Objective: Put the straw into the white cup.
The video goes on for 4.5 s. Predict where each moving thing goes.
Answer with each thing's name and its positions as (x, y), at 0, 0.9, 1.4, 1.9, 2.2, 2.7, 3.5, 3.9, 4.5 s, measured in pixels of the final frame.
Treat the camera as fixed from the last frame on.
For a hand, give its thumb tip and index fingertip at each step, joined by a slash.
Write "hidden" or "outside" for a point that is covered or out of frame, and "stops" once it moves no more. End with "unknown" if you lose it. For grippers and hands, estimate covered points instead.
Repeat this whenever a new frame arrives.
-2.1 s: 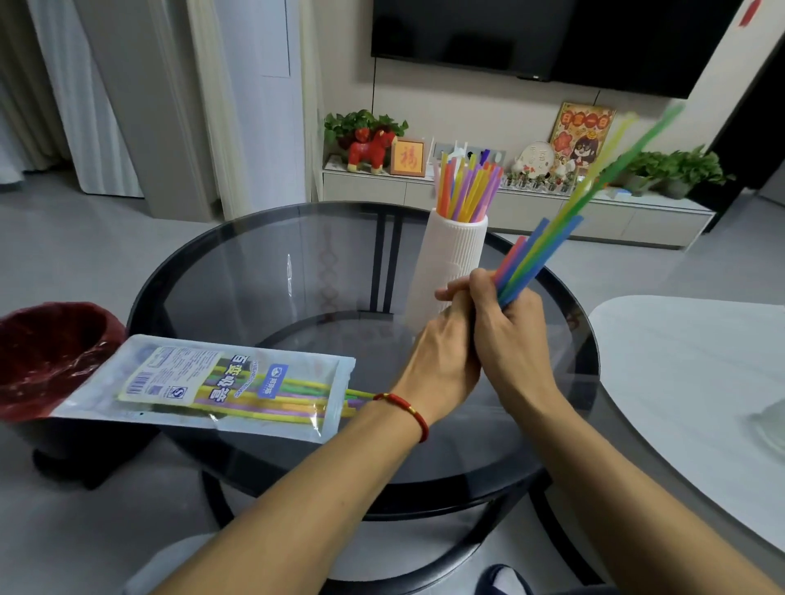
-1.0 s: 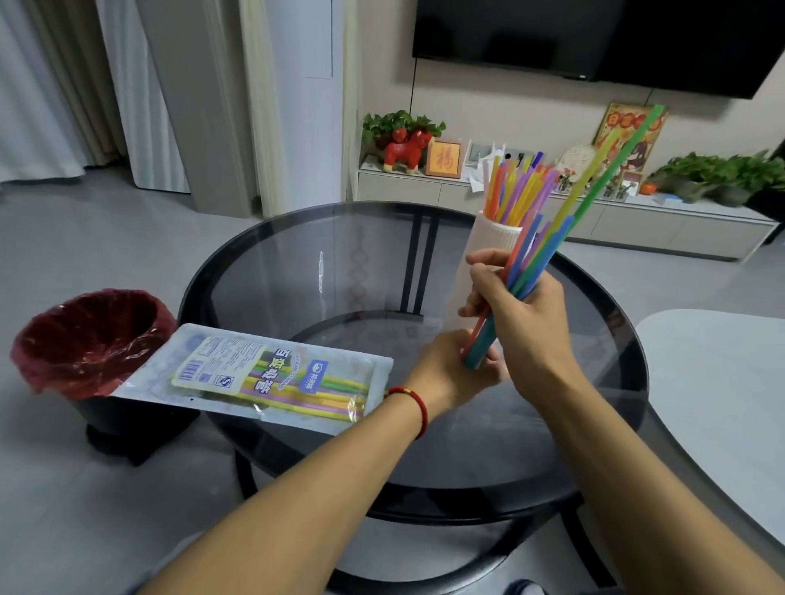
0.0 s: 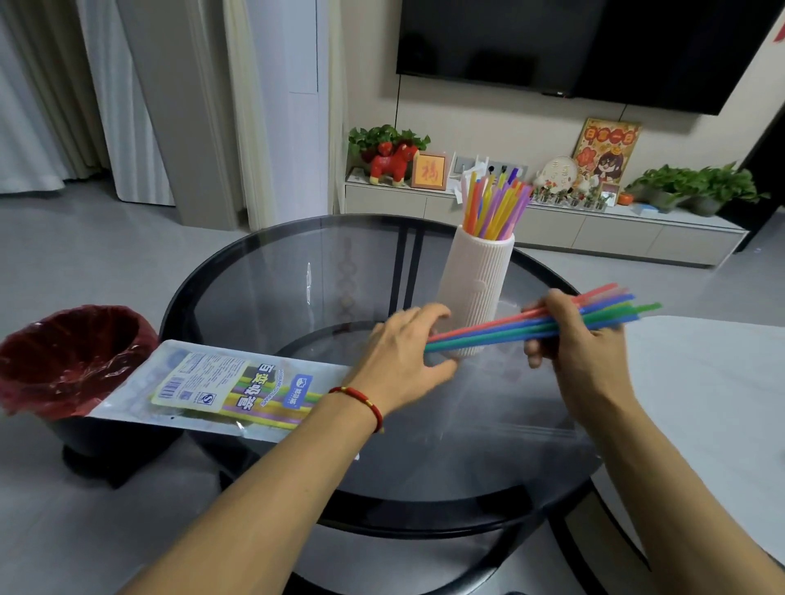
bunch of blue, green and pink straws: (534, 326) (610, 157) (540, 160) (489, 210) stops
bunch of yellow, green and purple straws: (260, 404) (260, 404) (260, 404) (260, 404) (260, 404) (260, 404) (260, 404) (388, 381) (515, 340)
clear plastic straw wrapper: (233, 391) (233, 391) (233, 391) (233, 391) (233, 391) (233, 391) (271, 370) (285, 358) (271, 377)
left hand: (459, 357)/(450, 319) (467, 319)/(444, 270) (508, 278)/(466, 246) (495, 275)/(452, 246) (491, 277)/(453, 246) (492, 270)/(450, 238) (354, 425)/(381, 355) (357, 407)/(393, 331) (455, 375)/(441, 347)
right hand: (551, 290)/(534, 309) (647, 99)/(627, 142) (546, 128)/(539, 159) (473, 166)/(520, 107) (463, 168)/(451, 171) (487, 316)/(487, 293) (412, 373)/(412, 395) (436, 379)/(426, 378) (558, 311)/(542, 302)

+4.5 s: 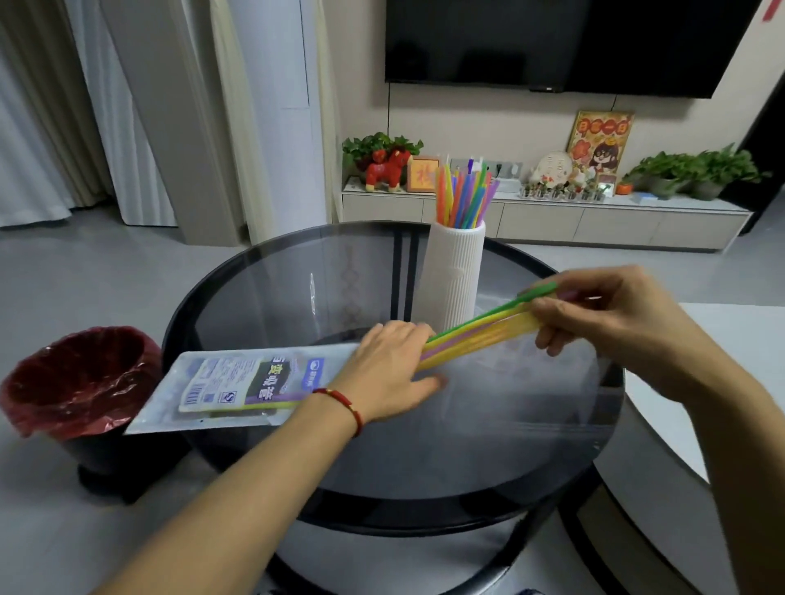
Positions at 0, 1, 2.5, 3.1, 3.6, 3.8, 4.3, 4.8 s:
bunch of yellow, green and purple straws: (478, 332) (487, 307) (650, 204) (490, 160) (479, 215) stops
clear plastic straw wrapper: (264, 385) (231, 390) (231, 390) (231, 390) (231, 390) (231, 390) (231, 390) (242, 397)
left hand: (446, 373)/(432, 347) (471, 404)/(466, 362) (482, 254)/(461, 218) (484, 255)/(469, 230) (479, 259)/(468, 227) (482, 267)/(461, 216) (447, 290)/(402, 251) (341, 433)/(361, 352)
right hand: (534, 303)/(520, 296) (464, 315)/(463, 344) (572, 199)/(553, 211) (467, 195)/(480, 218) (466, 151)/(511, 80) (443, 187)/(441, 162) (493, 331)/(482, 323) (408, 381)/(415, 395)

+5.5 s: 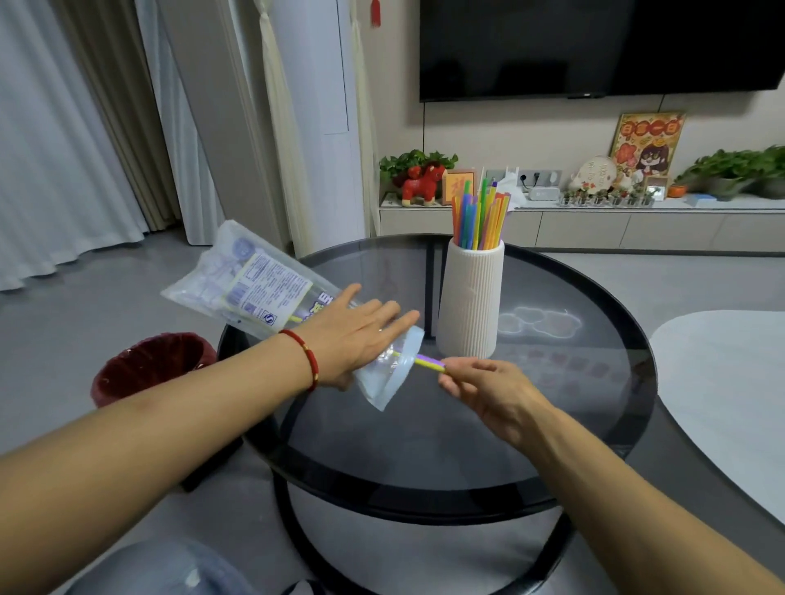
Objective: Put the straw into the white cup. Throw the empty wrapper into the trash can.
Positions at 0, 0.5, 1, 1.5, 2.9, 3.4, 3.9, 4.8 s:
pair of purple and yellow straws: (420, 361) (540, 334) (577, 310) (589, 147) (493, 228) hidden hidden hidden
clear plastic straw wrapper: (294, 312) (327, 366) (303, 355) (303, 355) (311, 358) (290, 368) (121, 384) (80, 372)
left hand: (345, 374)/(412, 307) (359, 410)/(396, 331) (477, 352)/(461, 361) (507, 283)/(449, 241) (396, 344)/(398, 332) (300, 390)/(304, 369) (97, 417)/(113, 409) (79, 458)/(81, 426)
right hand: (444, 368)/(441, 369) (610, 307)/(598, 316) (555, 313)/(539, 306) (539, 178)/(536, 190) (399, 337)/(402, 330) (344, 377)/(349, 387) (222, 374)/(226, 398) (245, 405)/(228, 400)

